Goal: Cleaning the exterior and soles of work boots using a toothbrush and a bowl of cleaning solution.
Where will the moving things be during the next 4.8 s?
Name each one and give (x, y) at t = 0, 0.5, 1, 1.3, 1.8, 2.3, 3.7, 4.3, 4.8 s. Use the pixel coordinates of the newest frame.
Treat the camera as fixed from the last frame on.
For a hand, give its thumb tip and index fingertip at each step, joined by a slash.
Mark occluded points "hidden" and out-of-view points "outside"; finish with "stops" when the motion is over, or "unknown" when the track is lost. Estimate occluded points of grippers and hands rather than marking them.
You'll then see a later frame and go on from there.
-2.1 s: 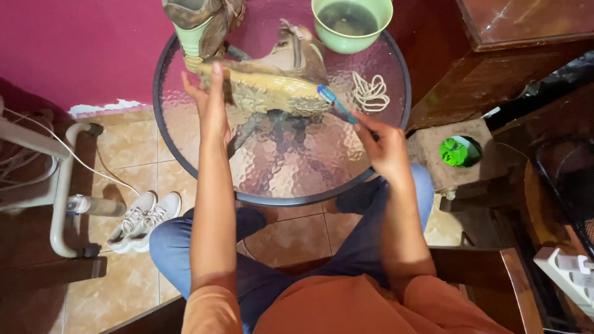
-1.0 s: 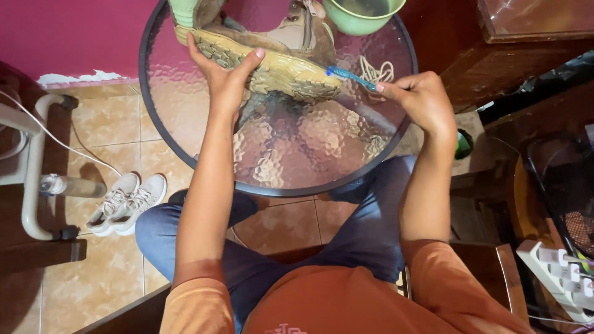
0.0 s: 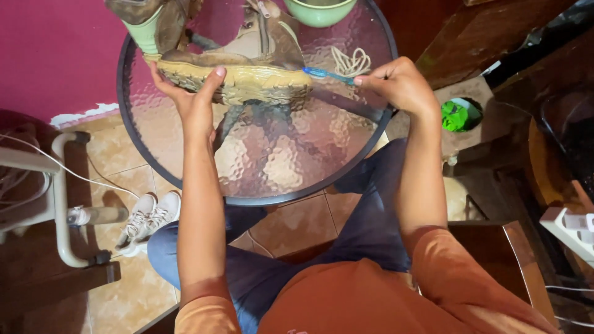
tan work boot with yellow sole: (243, 63) (249, 64) (247, 76) (248, 76) (245, 75) (243, 75) (241, 70) (243, 68) (246, 67)
blue toothbrush: (338, 78) (337, 82) (339, 100) (298, 119) (306, 115) (317, 97) (320, 92) (322, 87) (333, 86)
left hand: (220, 68)/(153, 62) (227, 82)/(150, 76) (224, 99)/(149, 77) (223, 102)/(151, 77) (217, 100)/(150, 75) (221, 101)/(152, 76) (224, 92)/(154, 75) stops
right hand: (356, 81)/(362, 92) (353, 91)/(356, 100) (355, 103)/(361, 111) (320, 116)/(322, 116) (326, 113)/(329, 118) (334, 101)/(337, 109) (342, 96)/(348, 99) (349, 89)/(342, 89) (355, 86)/(356, 93)

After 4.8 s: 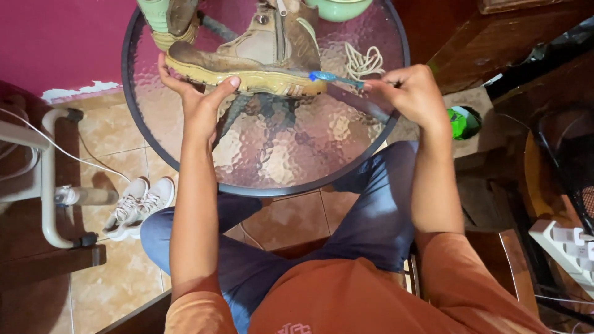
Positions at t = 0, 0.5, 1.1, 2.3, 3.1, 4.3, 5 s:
blue toothbrush: (345, 82) (347, 84) (347, 79) (332, 65) (311, 86) (303, 63) (320, 69)
left hand: (234, 78)/(164, 53) (235, 79)/(163, 54) (234, 79)/(162, 54) (242, 75)/(158, 62) (236, 79)/(156, 68) (237, 79)/(163, 66) (237, 77)/(164, 65)
right hand: (367, 83)/(368, 90) (370, 83)/(366, 85) (363, 84)/(366, 93) (344, 81)/(348, 102) (329, 96)/(334, 110) (320, 66)/(335, 81) (336, 71)/(344, 78)

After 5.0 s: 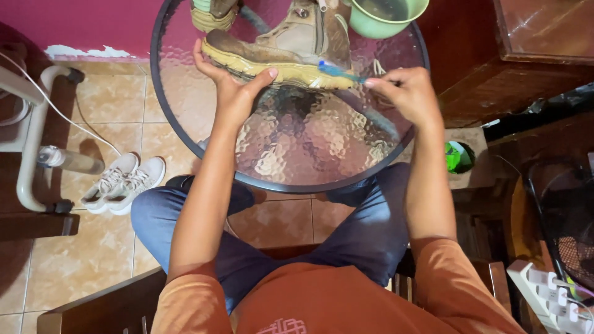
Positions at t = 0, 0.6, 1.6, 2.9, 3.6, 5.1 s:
tan work boot with yellow sole: (290, 48) (291, 47) (289, 51) (283, 49) (286, 52) (268, 47)
blue toothbrush: (351, 77) (317, 60) (319, 65) (289, 57) (305, 63) (234, 51)
right hand: (366, 82)/(371, 90) (335, 63)/(354, 80) (337, 69)/(370, 87) (307, 59)/(339, 80) (325, 65)/(347, 79) (247, 50)/(278, 70)

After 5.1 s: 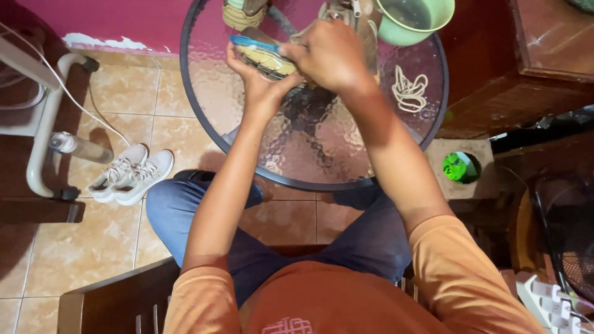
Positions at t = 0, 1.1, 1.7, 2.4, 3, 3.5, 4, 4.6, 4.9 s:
tan work boot with yellow sole: (297, 46) (321, 67) (327, 67) (325, 63) (317, 56) (326, 56) (330, 60) (332, 69) (328, 72)
blue toothbrush: (265, 47) (422, 84) (320, 99) (325, 116) (445, 13) (443, 24) (469, 35) (325, 99) (333, 127)
left hand: (297, 70)/(231, 42) (316, 111)/(239, 75) (317, 114)/(252, 78) (319, 117)/(256, 80) (312, 104)/(252, 77) (310, 111)/(261, 78) (308, 117)/(267, 78) (302, 122)/(271, 81) (301, 122)/(270, 84)
right hand: (278, 48)/(306, 69) (421, 102)/(408, 109) (335, 116)/(333, 127) (342, 139)/(342, 150) (457, 34)/(460, 50) (453, 22)/(466, 23) (484, 38)/(491, 41) (340, 115)/(342, 115) (351, 147)/(347, 147)

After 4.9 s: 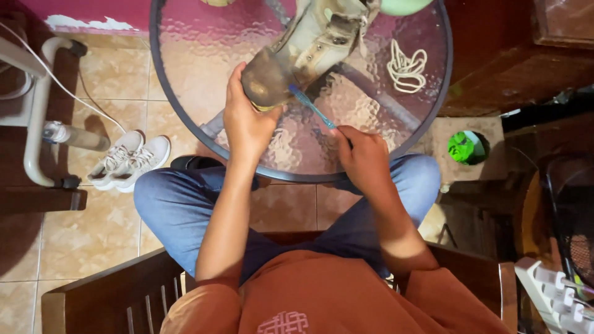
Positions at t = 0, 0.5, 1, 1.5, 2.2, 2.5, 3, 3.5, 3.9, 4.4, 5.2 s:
blue toothbrush: (316, 110) (313, 114) (315, 111) (314, 112) (304, 77) (304, 110) (296, 111) (295, 105) (279, 91) (275, 78) (264, 72)
left hand: (281, 106)/(242, 65) (286, 106)/(242, 66) (284, 107)/(242, 66) (285, 107)/(244, 67) (285, 106)/(244, 66) (290, 103)/(243, 66) (290, 107)/(242, 66) (290, 106)/(243, 65) (290, 106)/(235, 63) (293, 102)/(229, 60) (290, 102)/(220, 61)
right hand: (335, 132)/(332, 131) (330, 137)/(333, 136) (333, 135)/(337, 136) (333, 136)/(337, 135) (322, 100)/(329, 104) (322, 131)/(326, 132) (315, 133)/(316, 136) (315, 127)/(323, 128) (299, 110)/(317, 113) (292, 92)/(309, 96) (282, 78)/(305, 80)

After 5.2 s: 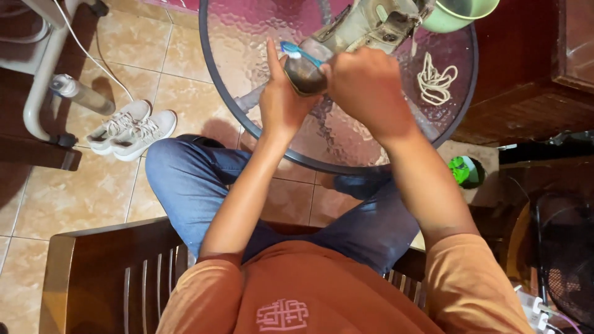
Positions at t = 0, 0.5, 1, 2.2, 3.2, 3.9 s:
tan work boot with yellow sole: (353, 35) (349, 40) (349, 41) (351, 45) (347, 48) (352, 45)
blue toothbrush: (309, 58) (317, 71) (319, 74) (327, 106) (315, 86) (314, 86)
right hand: (325, 67)/(346, 73) (334, 84)/(343, 98) (336, 95)/(348, 102) (345, 125)/(355, 132) (333, 100)/(353, 108) (335, 100)/(349, 109)

